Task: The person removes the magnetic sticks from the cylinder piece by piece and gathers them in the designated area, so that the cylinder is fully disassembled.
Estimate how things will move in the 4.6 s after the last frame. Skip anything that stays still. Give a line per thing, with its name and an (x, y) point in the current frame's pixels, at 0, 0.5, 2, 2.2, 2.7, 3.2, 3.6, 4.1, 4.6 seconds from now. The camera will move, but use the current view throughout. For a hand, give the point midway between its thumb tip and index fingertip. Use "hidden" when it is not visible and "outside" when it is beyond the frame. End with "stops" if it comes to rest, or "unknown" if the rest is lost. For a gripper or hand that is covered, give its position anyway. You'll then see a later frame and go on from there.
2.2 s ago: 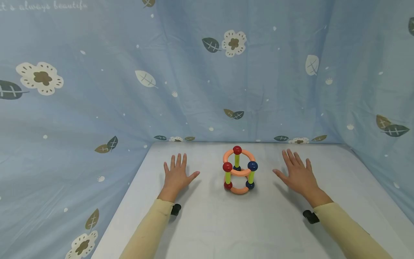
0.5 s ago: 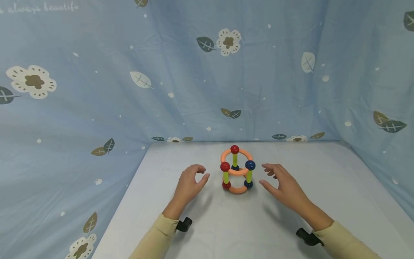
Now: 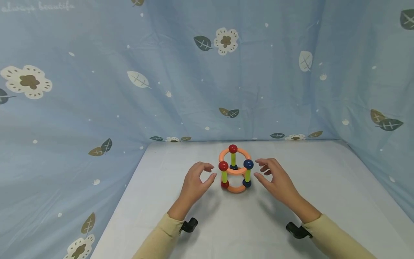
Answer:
left hand: (213, 172) (221, 170) (235, 175) (234, 176) (235, 176) (233, 175) (233, 175) stops
right hand: (255, 169) (250, 166) stops

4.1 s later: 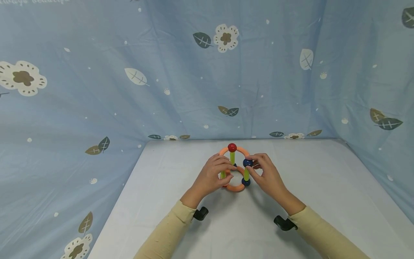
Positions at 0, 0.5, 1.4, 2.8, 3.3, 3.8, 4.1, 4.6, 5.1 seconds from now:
curved orange magnetic stick: (228, 174) (228, 174) (228, 175) (228, 175) (230, 177) (235, 178) (238, 178) (242, 178) (242, 178)
curved orange magnetic stick: (223, 151) (223, 151) (223, 151) (222, 152) (221, 154) (220, 157) (219, 160) (220, 164) (220, 163)
red magnetic ball: (223, 165) (223, 165) (223, 165) (222, 165) (223, 166) (227, 169) (229, 170) (232, 171) (233, 171)
left hand: (233, 174) (232, 171) (215, 168) (220, 184) (221, 185) (225, 188) (226, 190) stops
right hand: (246, 164) (248, 163) (253, 173) (248, 183) (249, 181) (249, 177) (248, 175) (246, 172) (246, 172)

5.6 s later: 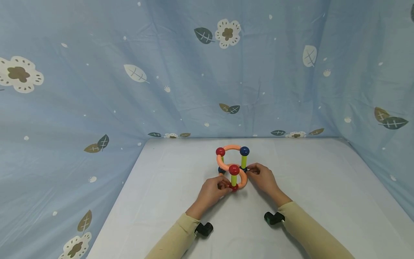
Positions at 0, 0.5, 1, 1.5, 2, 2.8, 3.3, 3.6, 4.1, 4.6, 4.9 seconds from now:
left hand: (230, 189) (230, 189) (225, 187) (220, 182) (216, 175) (224, 169) (234, 171) stops
right hand: (248, 171) (249, 173) (250, 175) (250, 177) (249, 176) (244, 174) (240, 174) stops

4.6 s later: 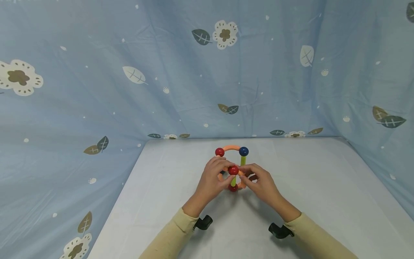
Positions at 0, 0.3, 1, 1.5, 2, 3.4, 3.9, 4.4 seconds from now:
curved orange magnetic stick: (243, 176) (244, 176) (250, 177) (261, 174) (272, 175) (285, 177) stops
right hand: (238, 175) (239, 175) (246, 174) (258, 174) (270, 175) (284, 179) (285, 177) (281, 174)

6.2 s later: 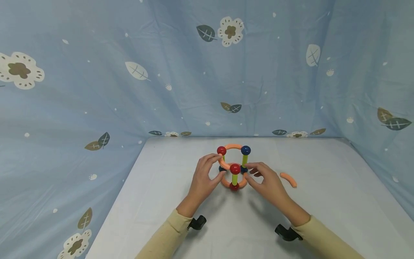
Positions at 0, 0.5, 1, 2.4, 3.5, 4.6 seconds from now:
right hand: (245, 173) (234, 171) stops

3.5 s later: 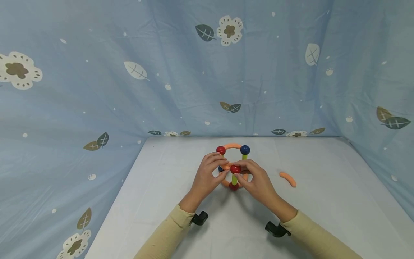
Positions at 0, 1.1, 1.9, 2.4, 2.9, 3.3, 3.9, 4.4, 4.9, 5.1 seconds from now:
left hand: (227, 168) (225, 167) (223, 170) (224, 176) (229, 180) (233, 180) stops

